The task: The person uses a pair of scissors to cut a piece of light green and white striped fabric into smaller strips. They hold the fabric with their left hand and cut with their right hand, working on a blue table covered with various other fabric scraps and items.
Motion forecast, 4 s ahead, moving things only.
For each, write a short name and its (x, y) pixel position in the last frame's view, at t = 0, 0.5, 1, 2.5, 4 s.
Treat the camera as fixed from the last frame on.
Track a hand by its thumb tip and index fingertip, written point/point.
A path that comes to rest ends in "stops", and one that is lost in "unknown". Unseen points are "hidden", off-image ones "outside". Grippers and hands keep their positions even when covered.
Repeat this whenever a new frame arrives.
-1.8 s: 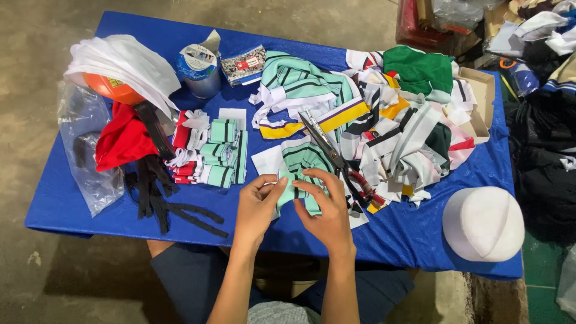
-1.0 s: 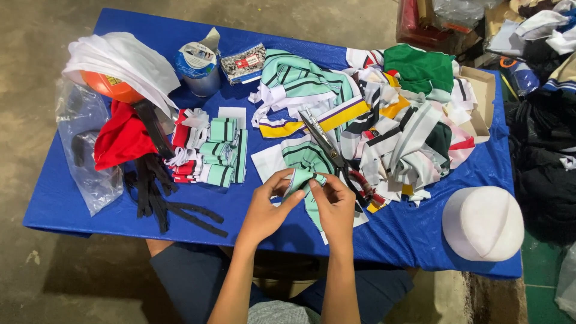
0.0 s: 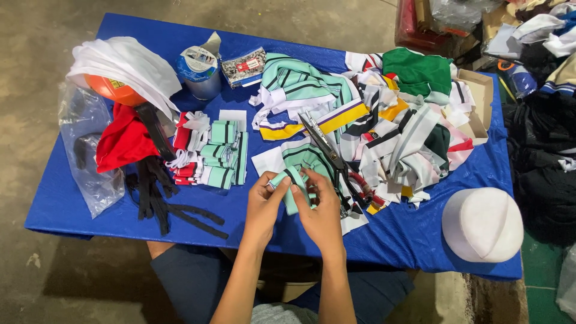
small mint striped fabric strip: (292, 184) (287, 193) (288, 189) (287, 188) (295, 205)
left hand: (286, 181)/(285, 186) (281, 171)/(291, 167) (279, 173)/(282, 165) (291, 184)/(294, 178) (294, 197)/(308, 179)
right hand: (294, 186)/(303, 170) (298, 183)/(298, 169) (304, 185)/(304, 173) (294, 192)/(291, 184) (299, 202)/(304, 182)

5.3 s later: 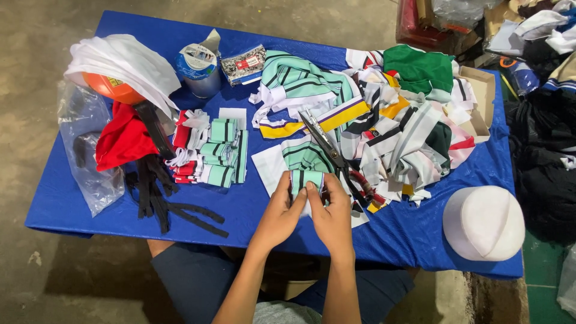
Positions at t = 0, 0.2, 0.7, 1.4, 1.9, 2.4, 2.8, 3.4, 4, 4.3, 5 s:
small mint striped fabric strip: (306, 183) (307, 181) (302, 186) (307, 182) (301, 181) (304, 191) (301, 189) (298, 186) (297, 183) (284, 181) (230, 134)
left hand: (302, 193)/(308, 184) (306, 192)/(309, 176) (299, 191)/(305, 173) (298, 179)/(301, 167) (296, 175)/(298, 166) (293, 188)/(298, 179) (294, 187)/(295, 175) (295, 194)/(295, 174) (294, 189)/(292, 167) (282, 182)/(275, 164) (235, 170)/(225, 157)
right hand: (312, 181)/(308, 180) (313, 182)/(312, 180) (312, 190)/(308, 188) (323, 192)/(306, 193) (299, 193)/(300, 179) (308, 188)/(307, 185) (318, 187)/(303, 181) (311, 187)/(306, 180) (305, 190)/(308, 174) (291, 182)/(291, 180) (243, 133)/(249, 133)

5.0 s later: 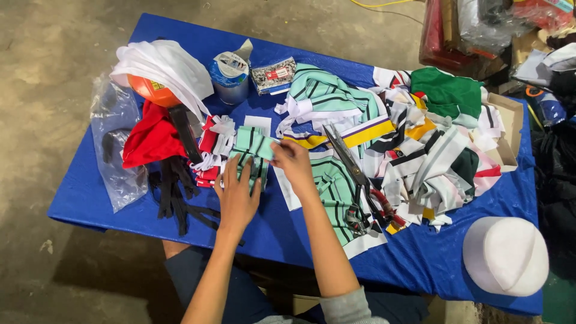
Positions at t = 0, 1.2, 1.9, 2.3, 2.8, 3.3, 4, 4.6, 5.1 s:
long mint striped fabric with white edge: (331, 186) (331, 186) (337, 185) (337, 185) (330, 184) (324, 160) (324, 165) (323, 171) (324, 172)
large black scissors: (356, 174) (356, 174) (359, 175) (360, 176) (361, 177) (360, 175) (360, 174) (395, 169) (404, 151)
left hand: (258, 180)/(250, 166) (268, 199)/(276, 196) (309, 195)/(305, 175) (281, 180)/(281, 165) (259, 151)/(262, 144) (266, 88)/(267, 86) (329, 173)/(311, 150) (323, 175)/(295, 149) (309, 166)/(309, 163)
right hand: (269, 143)/(274, 143) (293, 166)/(296, 160) (353, 209)/(361, 206) (354, 208)/(362, 206) (354, 208)/(362, 206) (353, 201)/(376, 186) (360, 214)/(374, 200) (386, 209)/(396, 196) (358, 162)/(378, 150)

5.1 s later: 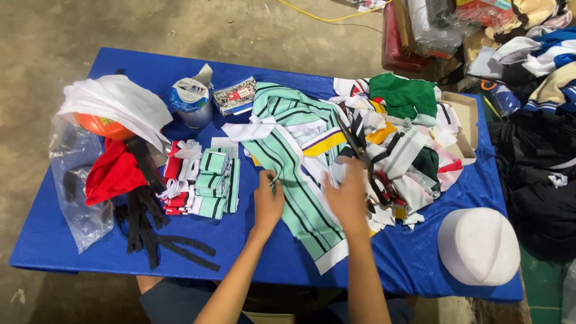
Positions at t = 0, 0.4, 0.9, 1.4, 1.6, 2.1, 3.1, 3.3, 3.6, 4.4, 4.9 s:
long mint striped fabric with white edge: (292, 185) (287, 203) (291, 224) (292, 227) (292, 233) (302, 169) (285, 143) (287, 140) (287, 135) (285, 141) (285, 141)
left hand: (277, 182)/(277, 179) (273, 186)/(265, 172) (282, 229)/(270, 204) (282, 188)/(280, 182) (282, 219)/(284, 201) (268, 104)/(258, 91) (299, 175)/(295, 151) (305, 164)/(298, 135) (304, 158)/(298, 130) (278, 200)/(276, 186) (279, 198)/(266, 182)
right hand: (322, 173)/(341, 159) (288, 180)/(287, 186) (291, 189)/(311, 177) (288, 185)/(289, 187) (295, 203)/(293, 210) (324, 123)/(332, 115) (277, 215)/(288, 191) (270, 203)/(289, 177) (270, 196)/(289, 170) (352, 195)/(356, 185) (366, 199)/(380, 189)

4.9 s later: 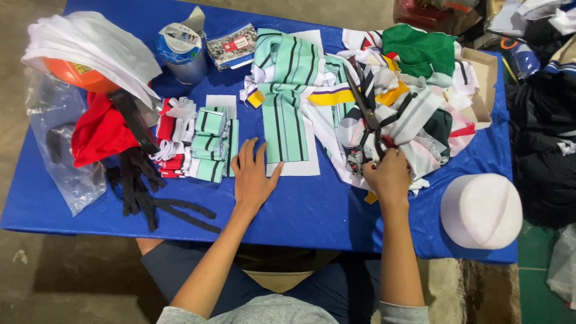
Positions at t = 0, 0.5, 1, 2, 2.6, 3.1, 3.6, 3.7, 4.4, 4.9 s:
long mint striped fabric with white edge: (287, 101) (287, 101) (287, 101) (287, 101) (287, 101) (291, 102) (288, 103) (288, 107) (291, 111) (292, 114)
large black scissors: (371, 121) (367, 123) (370, 125) (318, 189) (349, 181) (354, 176) (308, 121) (311, 128) (316, 132) (313, 132)
yellow, purple and white fabric piece: (331, 96) (331, 96) (331, 96) (331, 96) (346, 126) (350, 132) stops
left hand: (280, 163)/(266, 146) (280, 166)/(263, 151) (278, 165)/(264, 154) (280, 168)/(274, 151) (338, 149)/(338, 125) (309, 86)/(310, 60) (302, 76)/(300, 47) (302, 69)/(297, 39) (305, 46)/(302, 40) (323, 80)/(320, 53)
right hand: (371, 164)/(386, 155) (356, 157)/(375, 151) (360, 153)/(379, 158) (345, 206)/(320, 224) (356, 193)/(338, 204) (365, 201)/(344, 211) (327, 137)/(304, 147) (328, 149)/(302, 161) (333, 161)/(303, 166) (325, 158)/(298, 164)

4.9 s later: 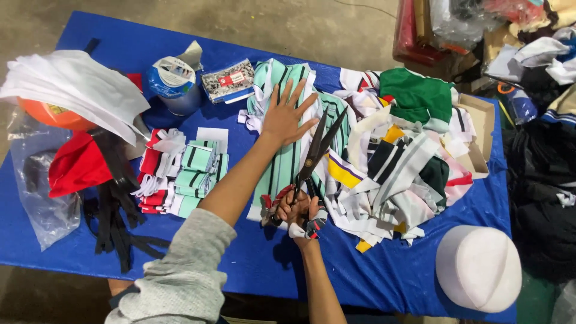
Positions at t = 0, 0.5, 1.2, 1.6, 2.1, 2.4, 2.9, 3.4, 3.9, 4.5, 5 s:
long mint striped fabric with white edge: (286, 148) (288, 133) (281, 137) (281, 133) (283, 121) (285, 110) (286, 123) (281, 123) stops
large black scissors: (307, 169) (308, 171) (316, 244) (289, 264) (287, 276) (303, 249) (303, 240) (301, 236) (303, 227) (307, 226) (304, 231)
left hand: (320, 119)/(318, 91) (302, 105)/(296, 81) (268, 190)/(248, 179) (268, 179)/(259, 168) (278, 163)/(262, 147) (307, 145)/(289, 123) (288, 180)/(272, 158) (277, 184)/(277, 171) (278, 178)/(276, 169) (280, 183)/(276, 170) (283, 186)/(277, 170)
right hand: (318, 196)/(289, 200) (315, 195)/(289, 200) (317, 277)/(307, 289) (303, 292)/(285, 306) (304, 317)/outside (330, 288)/(287, 296) (315, 260)/(298, 273) (300, 269)/(314, 283) (301, 260)/(314, 274) (305, 255)/(318, 271) (310, 259)/(320, 285)

